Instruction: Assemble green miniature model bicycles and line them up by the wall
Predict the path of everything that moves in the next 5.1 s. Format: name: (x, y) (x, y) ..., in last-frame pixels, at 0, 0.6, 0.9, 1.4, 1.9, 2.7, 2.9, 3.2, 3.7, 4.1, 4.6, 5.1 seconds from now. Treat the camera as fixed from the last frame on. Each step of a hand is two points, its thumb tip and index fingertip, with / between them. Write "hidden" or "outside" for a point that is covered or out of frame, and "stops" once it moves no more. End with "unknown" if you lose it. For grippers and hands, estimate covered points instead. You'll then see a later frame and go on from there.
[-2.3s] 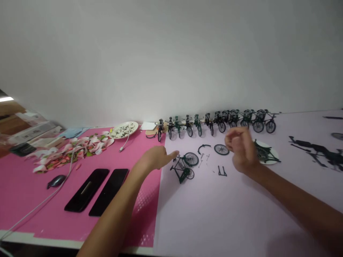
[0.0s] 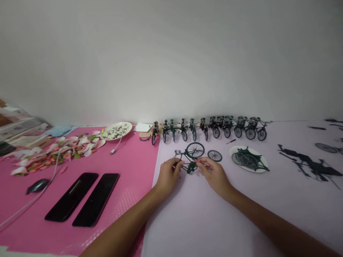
partly assembled green model bicycle: (189, 159) (190, 159) (190, 158) (190, 158) (189, 156) (190, 155) (189, 157) (187, 159) (186, 160) (182, 159) (182, 157) (180, 155)
left hand: (183, 161)/(183, 166) (184, 161)/(183, 168) (184, 161)/(182, 168) (184, 162)/(183, 168) (185, 161)/(184, 167) (191, 167)/(189, 159) (195, 172)/(193, 162) (194, 171)/(193, 164) (194, 172)/(194, 166) (195, 170)/(190, 164) (192, 167)/(187, 163) (189, 161)/(186, 160)
right hand: (197, 162)/(195, 163) (198, 162)/(196, 164) (197, 162)/(195, 162) (196, 165)/(195, 165) (196, 166)/(195, 165) (201, 163)/(200, 164) (200, 165)/(198, 166) (199, 166)/(197, 167) (199, 167)/(195, 167) (197, 169)/(190, 168) (196, 170)/(190, 169) (197, 168)/(191, 165)

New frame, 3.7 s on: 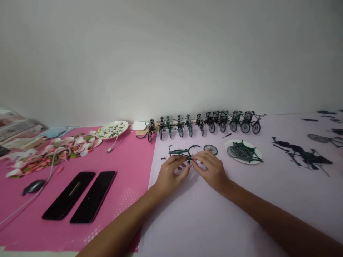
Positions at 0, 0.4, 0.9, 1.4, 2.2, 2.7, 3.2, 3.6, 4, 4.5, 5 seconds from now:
partly assembled green model bicycle: (181, 154) (178, 153) (177, 152) (176, 150) (161, 143) (161, 144) (163, 146) (162, 146) (157, 144) (153, 142) (157, 145)
left hand: (189, 166)/(190, 160) (191, 164)/(186, 159) (187, 161)/(183, 158) (184, 156)/(182, 155) (169, 148)/(164, 146) (169, 148)/(165, 147) (172, 151)/(167, 151) (171, 151)/(165, 151) (167, 148)/(161, 146) (164, 146)/(157, 145) (167, 149)/(162, 148)
right hand: (194, 160)/(190, 161) (192, 163)/(185, 162) (191, 164)/(185, 163) (193, 162)/(186, 159) (187, 173)/(181, 166) (182, 187)/(175, 175) (202, 155)/(194, 152) (211, 155)/(202, 152) (203, 159)/(195, 157) (196, 169)/(189, 165) (193, 168)/(188, 164)

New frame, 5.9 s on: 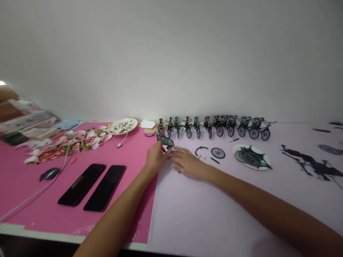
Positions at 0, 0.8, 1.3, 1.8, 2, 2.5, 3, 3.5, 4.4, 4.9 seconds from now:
partly assembled green model bicycle: (166, 141) (182, 150) (186, 152) (187, 153) (186, 153) (188, 152) (190, 152) (187, 150) (176, 143) (179, 143)
left hand: (171, 148)/(169, 146) (184, 159)/(180, 156) (186, 164)/(186, 161) (187, 164)/(186, 161) (186, 164)/(187, 161) (187, 163)/(186, 159) (189, 160)/(186, 159) (187, 158)/(185, 155) (182, 150)/(177, 147) (184, 152)/(180, 147)
right hand: (172, 165)/(167, 160) (195, 158)/(193, 156) (192, 162)/(191, 159) (192, 162)/(191, 159) (192, 161)/(191, 159) (193, 160)/(191, 161) (194, 162)/(192, 162) (200, 153)/(197, 153) (207, 157)/(206, 160) (207, 158)/(206, 160)

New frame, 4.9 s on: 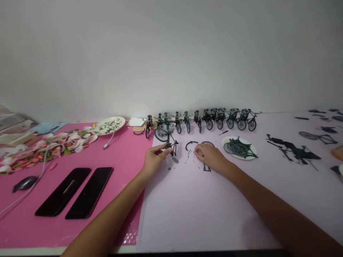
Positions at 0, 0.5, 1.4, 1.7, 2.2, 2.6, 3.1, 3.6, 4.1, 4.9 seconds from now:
partly assembled green model bicycle: (168, 140) (169, 142) (170, 142) (172, 145) (178, 149) (179, 150) (180, 150) (179, 150) (179, 150) (175, 147)
small black screwdriver: hidden hidden hidden hidden (205, 154) (205, 154) hidden hidden hidden (197, 145)
left hand: (172, 148)/(169, 144) (174, 150)/(170, 146) (175, 150)/(171, 146) (177, 152)/(174, 148) (183, 158)/(180, 153) (183, 159)/(181, 154) (183, 160)/(182, 155) (183, 161)/(181, 156) (183, 160)/(181, 155) (180, 155)/(177, 150)
right hand: (197, 153)/(196, 155) (197, 155)/(197, 156) (196, 154)/(195, 157) (191, 152)/(190, 154) (184, 157)/(183, 159) (183, 158)/(183, 159) (182, 159)/(183, 160) (182, 159)/(182, 160) (186, 155)/(185, 156) (199, 147)/(199, 149)

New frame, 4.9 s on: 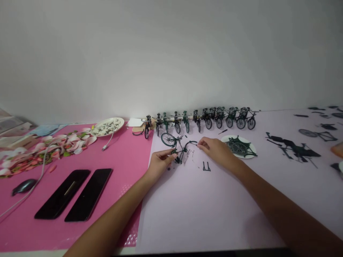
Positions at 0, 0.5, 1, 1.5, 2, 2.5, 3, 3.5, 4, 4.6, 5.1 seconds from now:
small black screwdriver: (196, 145) (189, 153) (189, 153) (188, 153) stops
right hand: (199, 146)/(199, 149) (186, 153)/(183, 153) (186, 154)/(183, 154) (186, 155)/(181, 154) (185, 154)/(184, 155) (187, 153)/(190, 159) (186, 155)/(190, 158) (186, 157)/(187, 157) (186, 155)/(188, 157) (185, 155)/(190, 159) (190, 149)/(190, 154)

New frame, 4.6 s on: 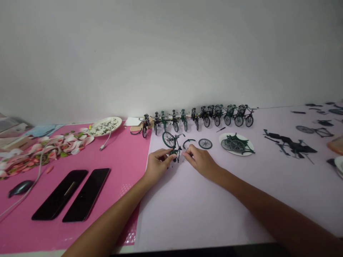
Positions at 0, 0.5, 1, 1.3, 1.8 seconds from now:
small black screwdriver: (183, 150) (184, 150) (189, 158) (189, 161) (189, 162)
right hand: (183, 153)/(188, 157) (187, 147)/(188, 153) (181, 157)/(177, 152) (181, 160)/(174, 152) (182, 162)/(173, 152)

